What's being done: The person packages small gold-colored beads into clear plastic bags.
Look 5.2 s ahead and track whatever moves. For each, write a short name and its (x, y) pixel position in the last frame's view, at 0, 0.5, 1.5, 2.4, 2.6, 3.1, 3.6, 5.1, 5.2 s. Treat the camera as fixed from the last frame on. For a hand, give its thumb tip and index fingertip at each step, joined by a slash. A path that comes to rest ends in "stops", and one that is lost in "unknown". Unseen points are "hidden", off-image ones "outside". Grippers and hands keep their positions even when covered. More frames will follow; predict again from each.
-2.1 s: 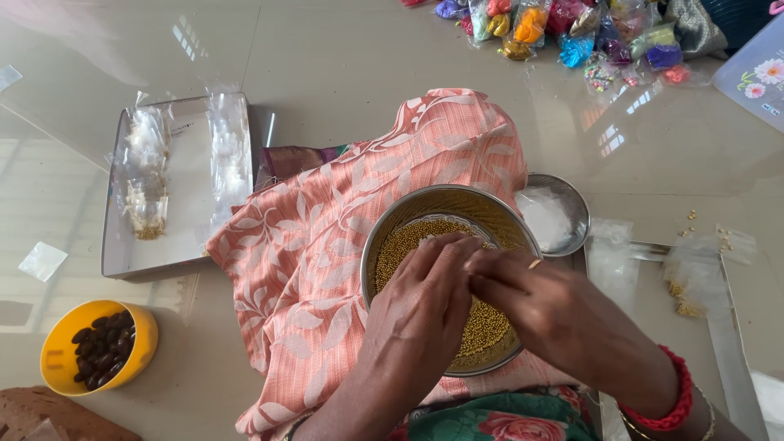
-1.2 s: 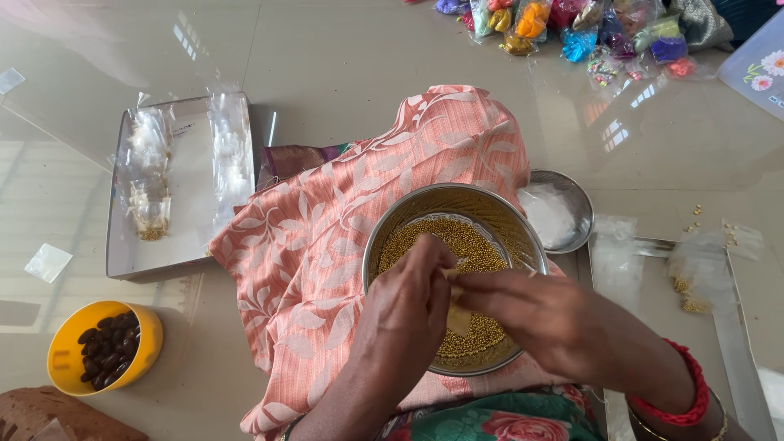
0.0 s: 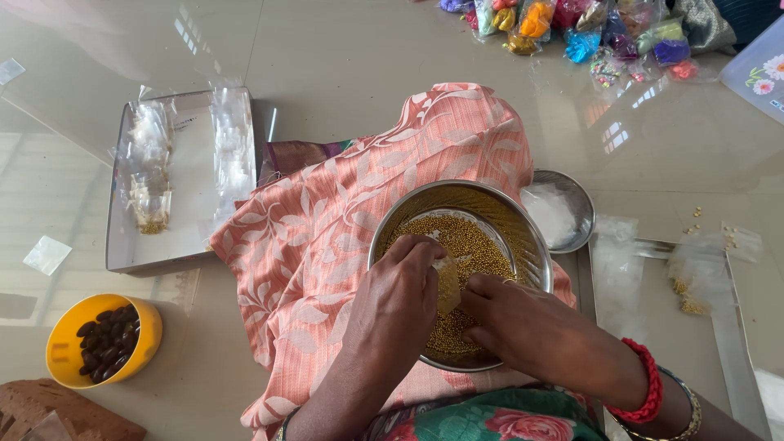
small clear plastic bag: (447, 284) (460, 286) (458, 297) (461, 293) (455, 288) (462, 259) (499, 247) (693, 287) (697, 284)
left hand: (432, 267)/(439, 251) (434, 266)/(443, 250) (454, 281)/(459, 259) (449, 277)/(453, 261) (437, 259)/(451, 249) (445, 245)/(449, 240) (444, 251)/(446, 232) (406, 243)/(400, 213) (404, 247)/(398, 214)
right hand: (477, 335)/(464, 313) (478, 316)/(458, 305) (482, 262)/(462, 254) (475, 273)/(462, 256) (495, 261)/(482, 237) (486, 284)/(471, 235) (499, 269)/(487, 255) (661, 300)/(704, 303) (644, 292)/(700, 301)

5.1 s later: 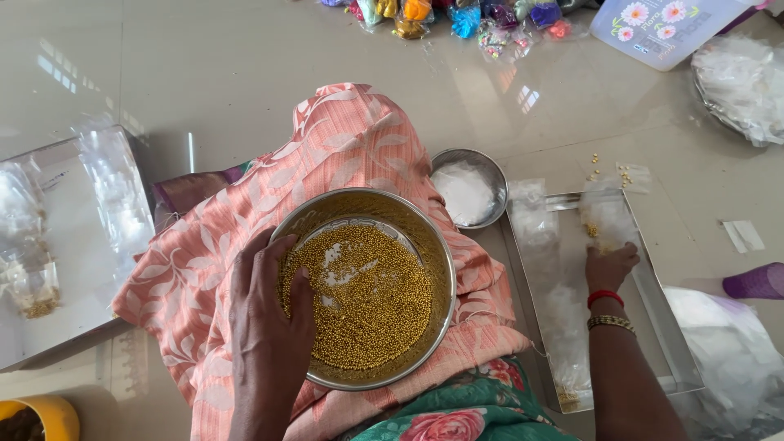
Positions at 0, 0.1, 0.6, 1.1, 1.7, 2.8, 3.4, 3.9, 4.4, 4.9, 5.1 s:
small clear plastic bag: hidden hidden hidden hidden hidden hidden (486, 174) (442, 152) (390, 233) (385, 272) (394, 254)
left hand: (300, 270)/(287, 239) (300, 274)/(286, 240) (301, 272)/(289, 240) (303, 275)/(292, 243) (303, 274)/(293, 244) (302, 275)/(292, 245) (301, 272)/(293, 243) (308, 269)/(291, 234) (369, 264)/(385, 248) (375, 273)/(372, 279) (377, 273)/(365, 275)
right hand: (593, 246)/(629, 241) (576, 243)/(625, 240) (590, 242)/(637, 240) (471, 197)/(480, 176) (482, 190)/(481, 186) (499, 147)/(500, 146) (497, 172)/(496, 169) (479, 155)/(480, 150) (430, 242)/(428, 240) (413, 267)/(404, 206) (417, 284)/(411, 229)

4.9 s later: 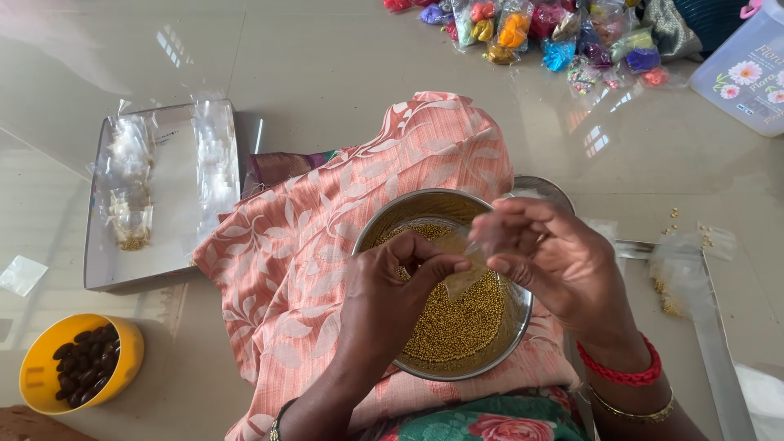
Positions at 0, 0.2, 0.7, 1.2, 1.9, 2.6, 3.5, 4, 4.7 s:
small clear plastic bag: (467, 263) (474, 249) (458, 248) (448, 260) (447, 299) (422, 282) (421, 289) (439, 296) (436, 291)
left hand: (456, 263)/(450, 269) (459, 263)/(446, 263) (459, 266)/(433, 268) (485, 283)/(448, 231) (442, 280)/(448, 263) (412, 258)/(420, 253) (417, 274)/(427, 250) (428, 285)/(436, 262) (430, 281)/(435, 258)
right hand: (497, 263)/(499, 206) (507, 276)/(517, 223) (493, 278)/(488, 244) (486, 293)/(477, 259) (476, 329)/(450, 306) (467, 313)/(457, 278) (467, 281)/(456, 278) (463, 258)/(450, 254) (457, 268)/(441, 248)

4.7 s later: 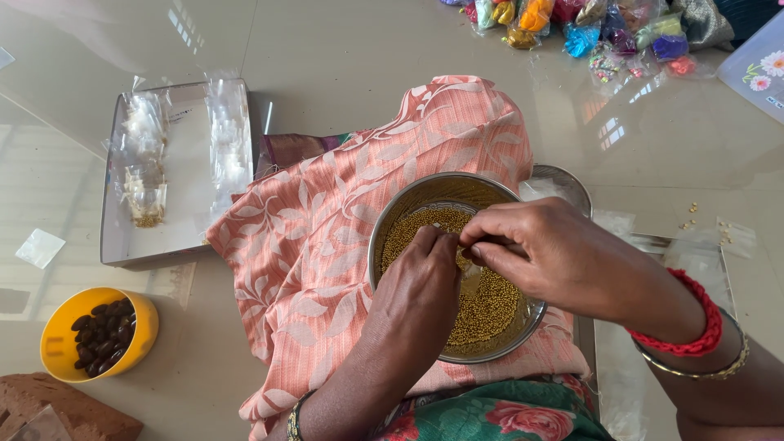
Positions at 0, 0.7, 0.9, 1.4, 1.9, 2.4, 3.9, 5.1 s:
small clear plastic bag: (468, 277) (464, 248) (462, 245) (535, 216) (693, 267) (691, 278) (710, 289) (710, 289)
left hand: (446, 270)/(452, 247) (450, 237)/(451, 230) (454, 242)/(450, 221) (442, 229)/(437, 203) (403, 236)/(376, 197) (395, 236)/(376, 204) (393, 240)/(377, 205) (464, 230)/(440, 180)
right hand: (476, 257)/(460, 237) (468, 278)/(458, 237) (483, 256)/(466, 241) (553, 229)/(534, 225) (687, 284)/(678, 278) (700, 298)/(695, 297) (525, 223)/(537, 208) (523, 223)/(524, 190)

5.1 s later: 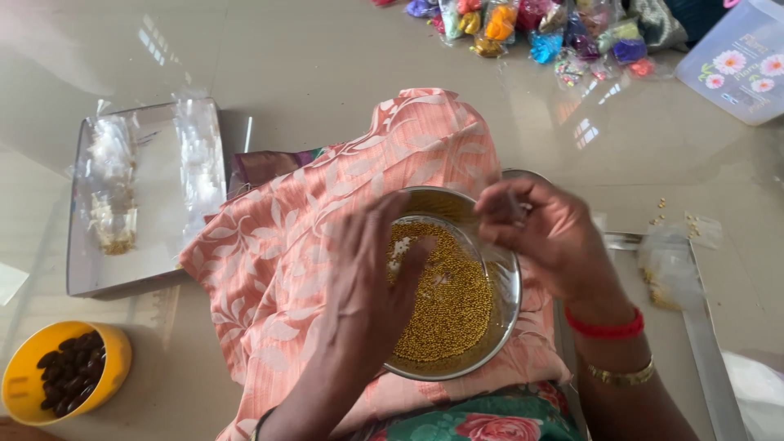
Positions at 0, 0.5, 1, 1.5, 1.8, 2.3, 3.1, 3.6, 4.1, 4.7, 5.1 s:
small clear plastic bag: (500, 209) (457, 250) (459, 255) (451, 267) (444, 264) (438, 273) (454, 271) (456, 265) (416, 263) (407, 277) (418, 281)
left hand: (428, 243)/(401, 195) (425, 262)/(431, 258) (441, 264)/(437, 249) (443, 268)/(423, 285) (441, 260)/(417, 283) (438, 257)/(412, 282) (474, 282)/(446, 232) (436, 299)/(460, 280) (393, 257)/(407, 236) (387, 273)/(401, 248) (403, 280)/(410, 255)
right hand: (490, 231)/(490, 199) (473, 253)/(473, 212) (492, 244)/(494, 217) (477, 260)/(477, 222) (481, 305)/(493, 234) (466, 297)/(449, 261) (474, 273)/(479, 256) (472, 267)/(475, 252) (459, 296)/(457, 264) (445, 332)/(432, 316) (453, 295)/(438, 292)

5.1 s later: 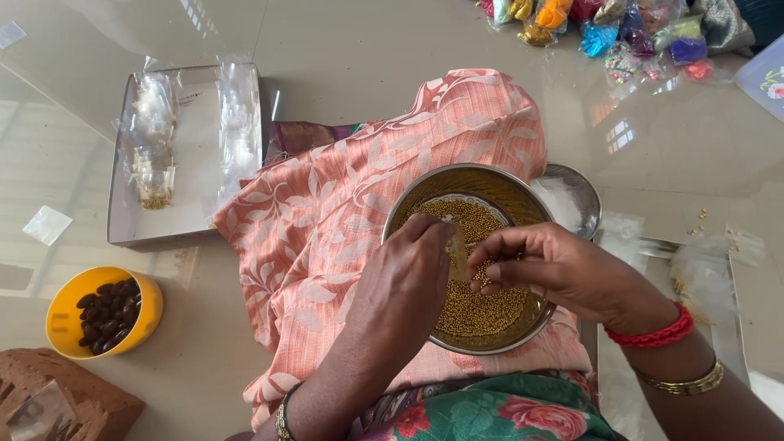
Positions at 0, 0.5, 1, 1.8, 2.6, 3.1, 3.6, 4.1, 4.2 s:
small clear plastic bag: (457, 255) (479, 269) (484, 266) (478, 255) (487, 239) (501, 245) (497, 260) (499, 238) (503, 249)
left hand: (443, 253)/(451, 230) (458, 265)/(469, 249) (462, 265)/(470, 248) (460, 243)/(464, 223) (486, 261)/(468, 210) (479, 253)/(470, 250) (482, 256)/(482, 245) stops
right hand: (488, 274)/(472, 270) (512, 243)/(486, 240) (504, 244)/(473, 233) (481, 288)/(468, 246) (525, 246)/(511, 236) (521, 246)/(509, 236) (508, 263)/(493, 245) (524, 251)/(514, 209) (533, 252)/(523, 204)

